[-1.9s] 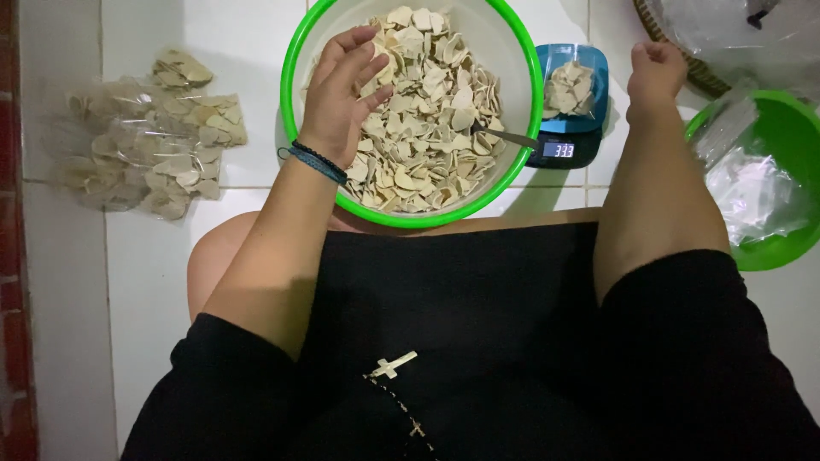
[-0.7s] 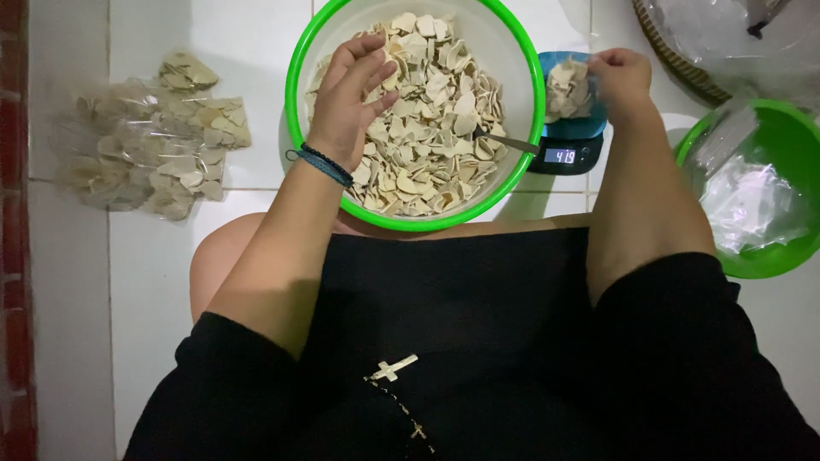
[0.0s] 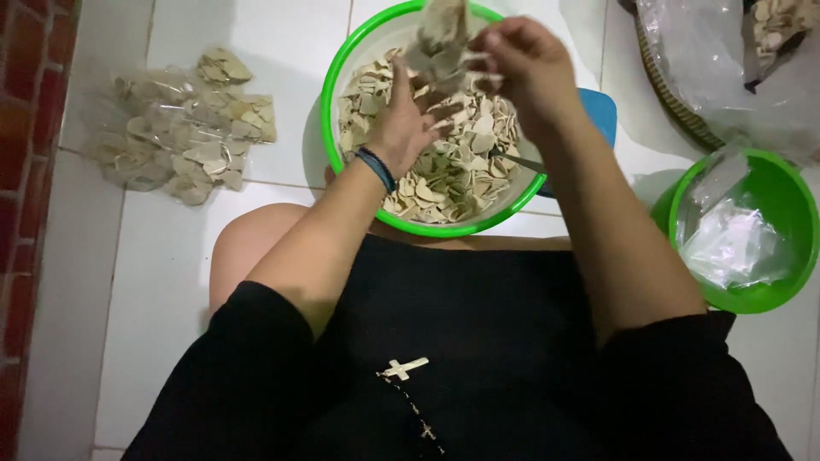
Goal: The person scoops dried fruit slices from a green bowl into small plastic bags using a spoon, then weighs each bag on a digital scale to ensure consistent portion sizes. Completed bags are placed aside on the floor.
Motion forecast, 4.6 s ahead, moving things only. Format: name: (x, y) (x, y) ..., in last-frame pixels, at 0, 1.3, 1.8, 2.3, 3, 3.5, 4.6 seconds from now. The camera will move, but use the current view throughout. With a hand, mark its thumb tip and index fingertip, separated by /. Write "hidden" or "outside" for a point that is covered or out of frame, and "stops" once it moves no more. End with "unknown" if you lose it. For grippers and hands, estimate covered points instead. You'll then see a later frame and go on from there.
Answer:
small plastic bag of dried slices: (441, 46) (423, 66) (424, 70) (427, 77) (432, 79) (431, 80) (376, 58)
metal spoon: (515, 159) (489, 52) (477, 77) (495, 74) (501, 67) (488, 82) (488, 144)
left hand: (391, 64)/(421, 63) (432, 85)/(412, 76) (434, 83)/(420, 79) (433, 86)/(423, 87) (436, 92)/(427, 87) (439, 91)/(430, 77) (330, 35)/(382, 35)
right hand: (483, 43)/(490, 42) (527, 57)/(508, 53) (511, 81)/(499, 74) (525, 77)/(513, 66) (545, 69)/(521, 60) (521, 84)/(510, 77) (511, 150)/(517, 158)

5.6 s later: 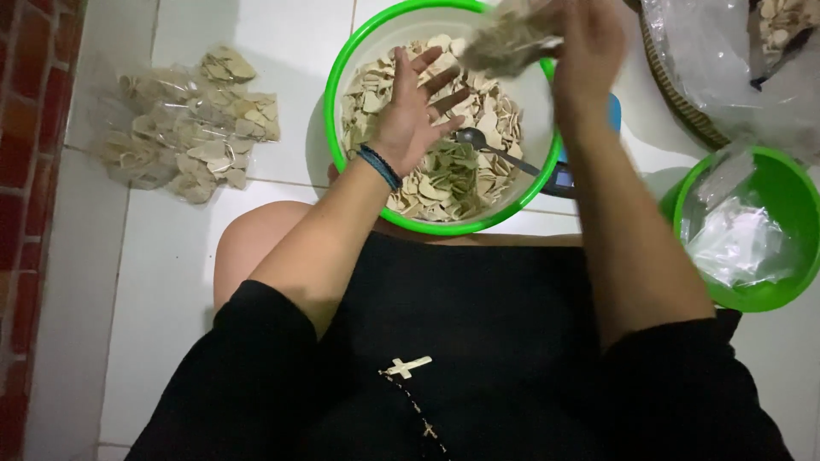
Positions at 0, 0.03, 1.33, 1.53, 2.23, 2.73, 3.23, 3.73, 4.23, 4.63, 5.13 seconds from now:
small plastic bag of dried slices: (510, 38) (533, 32) (588, 127) (588, 127) (588, 127) (585, 118) (509, 28) (409, 49) (427, 62) (423, 64) (420, 66)
metal spoon: (497, 151) (497, 151) (497, 151) (497, 151) (497, 151) (497, 151) (497, 151) (489, 145) outside (498, 59) (489, 62)
left hand: (392, 54)/(436, 49) (393, 53)/(441, 50) (373, 44)/(425, 55) (359, 47)/(407, 61) (357, 47)/(406, 61) (356, 49)/(405, 63) (458, 79)/(452, 64) (373, 39)/(401, 25) (404, 50)/(423, 58) (422, 60)/(418, 58) (427, 63)/(430, 66)
right hand: (559, 6)/(539, 11) (576, 2)/(556, 8) (665, 80)/(666, 81) (663, 88)/(665, 91) (631, 107)/(623, 104) (614, 104)/(619, 98) (543, 9)/outside (489, 153)/(520, 158) outside/(592, 12) (537, 50)/(535, 51) (521, 57)/(524, 59)

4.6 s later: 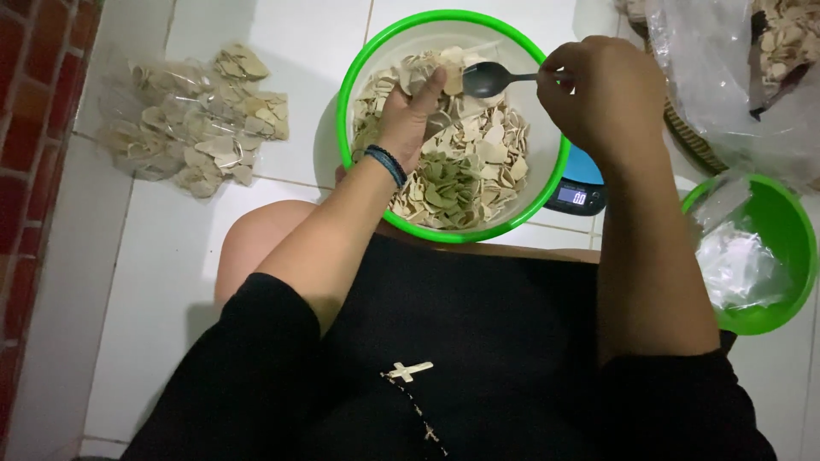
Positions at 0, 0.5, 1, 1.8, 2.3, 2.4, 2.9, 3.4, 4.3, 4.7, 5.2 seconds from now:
small plastic bag of dried slices: (438, 77) (436, 80) (454, 90) (406, 78) (435, 79) (444, 83) (439, 78) (620, 54) (580, 139) stops
metal spoon: (512, 78) (504, 80) (481, 114) (512, 131) (503, 156) stops
left hand: (440, 74)/(433, 71) (444, 77)/(445, 79) (444, 78)/(442, 87) (373, 47)/(405, 60) (397, 59)/(411, 54) (409, 65)/(433, 61) (399, 64)/(442, 59) (409, 62)/(440, 59) (401, 64)/(436, 64) (391, 59)/(423, 65) (389, 60)/(421, 67)
right hand: (550, 71)/(547, 73) (534, 77)/(537, 79) (514, 107)/(512, 111) (544, 118)/(544, 134) (479, 112)/(481, 91) (471, 81)/(469, 61) (468, 80)/(466, 58) (670, 24)/(686, 12) (618, 116)/(617, 112) (633, 116)/(636, 114) (616, 120)/(617, 117)

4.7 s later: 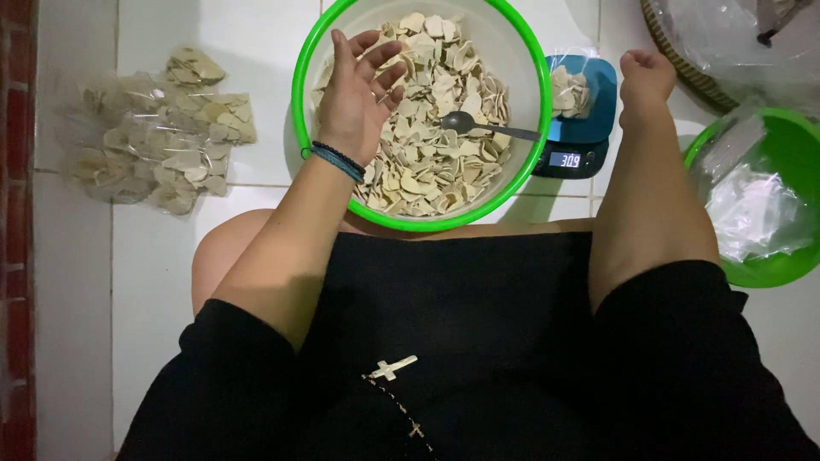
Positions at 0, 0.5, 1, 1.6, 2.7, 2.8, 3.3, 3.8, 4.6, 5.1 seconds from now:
small plastic bag of dried slices: (570, 90) (570, 90) (571, 93) (474, 17) (213, 77) (214, 79) (238, 79) stops
empty clear plastic bag: hidden hidden hidden hidden hidden hidden hidden (731, 214) (810, 134) (434, 71)
left hand: (334, 37)/(374, 37) (333, 39)/(373, 40) (335, 38)/(374, 41) (424, 74)/(398, 27) (203, 96)/(209, 87) (204, 99)/(209, 90) (184, 81)/(186, 84) (145, 109)/(136, 64) outside (415, 100)/(424, 96)
right hand: (627, 57)/(630, 53) (608, 64)/(609, 60) (588, 76)/(584, 73) outside outside outside outside (704, 219)/(708, 223) outside (451, 65)/(450, 75)

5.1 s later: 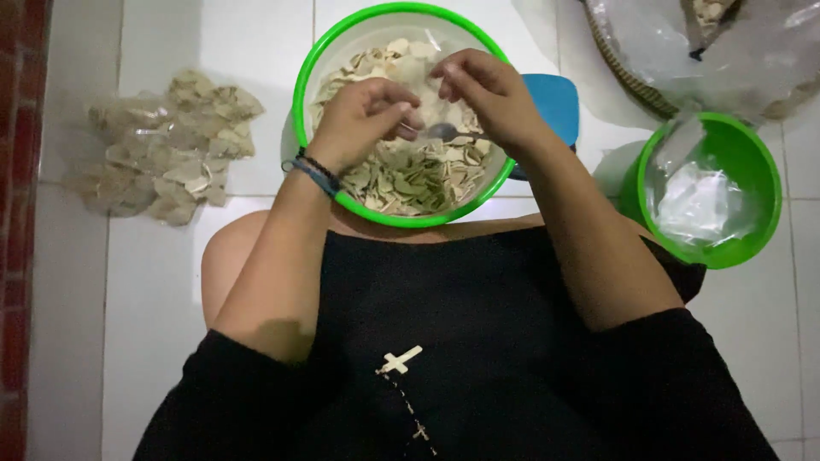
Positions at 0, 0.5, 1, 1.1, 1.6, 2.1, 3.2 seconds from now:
metal spoon: (464, 134) (448, 135) (438, 136) (438, 136) (443, 123) (429, 83) (372, 119)
empty clear plastic bag: (425, 83) (367, 85) (364, 75) (376, 71) (383, 90) (389, 97) (343, 97)
left hand: (410, 108)/(417, 105) (364, 99)/(349, 81) (348, 94)/(357, 56) (363, 93)/(368, 63) (370, 82)/(379, 91) (377, 93)/(387, 103) (318, 64)/(324, 68)
right hand: (441, 78)/(439, 87) (474, 150)/(480, 152) (467, 165)/(471, 164) (470, 161)/(470, 156) (478, 113)/(478, 117) (493, 93)/(478, 91) (408, 136)/(393, 103)

